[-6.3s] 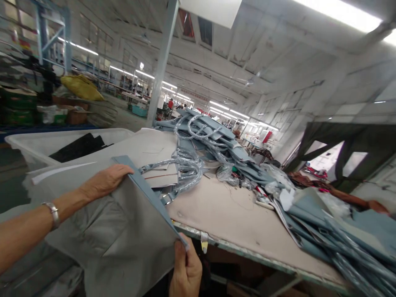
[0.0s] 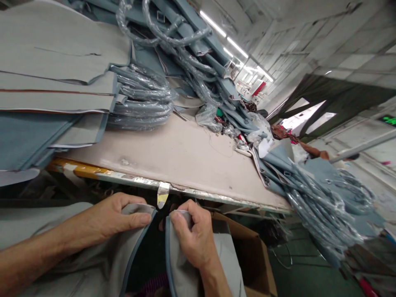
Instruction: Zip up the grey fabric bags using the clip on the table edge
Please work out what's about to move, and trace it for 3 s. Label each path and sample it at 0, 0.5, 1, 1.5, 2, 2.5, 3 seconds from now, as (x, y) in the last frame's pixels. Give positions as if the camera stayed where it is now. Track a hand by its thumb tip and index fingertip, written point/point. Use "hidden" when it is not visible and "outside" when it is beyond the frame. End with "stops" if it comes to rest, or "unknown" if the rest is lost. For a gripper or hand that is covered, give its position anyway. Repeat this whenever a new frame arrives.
grey fabric bag panel with blue trim and inner pocket: (80, 256) (95, 249) (95, 248) (98, 248) (100, 247) (105, 242) (106, 241)
grey fabric bag panel with blue trim: (207, 260) (200, 249) (196, 247) (195, 248) (193, 244) (193, 240) (192, 240)
left hand: (154, 213)/(140, 223) (155, 208)/(138, 221) (157, 209)/(142, 222) (159, 208)/(144, 220) (158, 206)/(144, 220) (162, 201)/(148, 216) (159, 206)/(150, 217)
right hand: (173, 213)/(173, 224) (169, 205)/(169, 217) (168, 203)/(168, 214) (168, 199)/(168, 211) (168, 199)/(168, 210) (169, 194)/(169, 205) (168, 198)/(169, 209)

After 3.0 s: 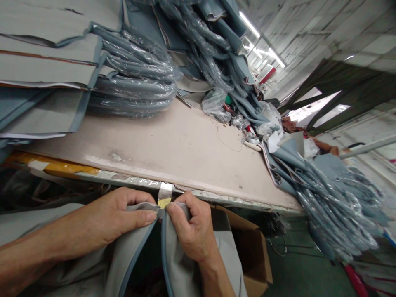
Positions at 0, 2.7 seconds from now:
grey fabric bag panel with blue trim and inner pocket: (90, 266) (98, 263)
left hand: (161, 214)/(150, 225) (176, 180)/(161, 189)
right hand: (171, 205)/(172, 218) (184, 173)/(182, 183)

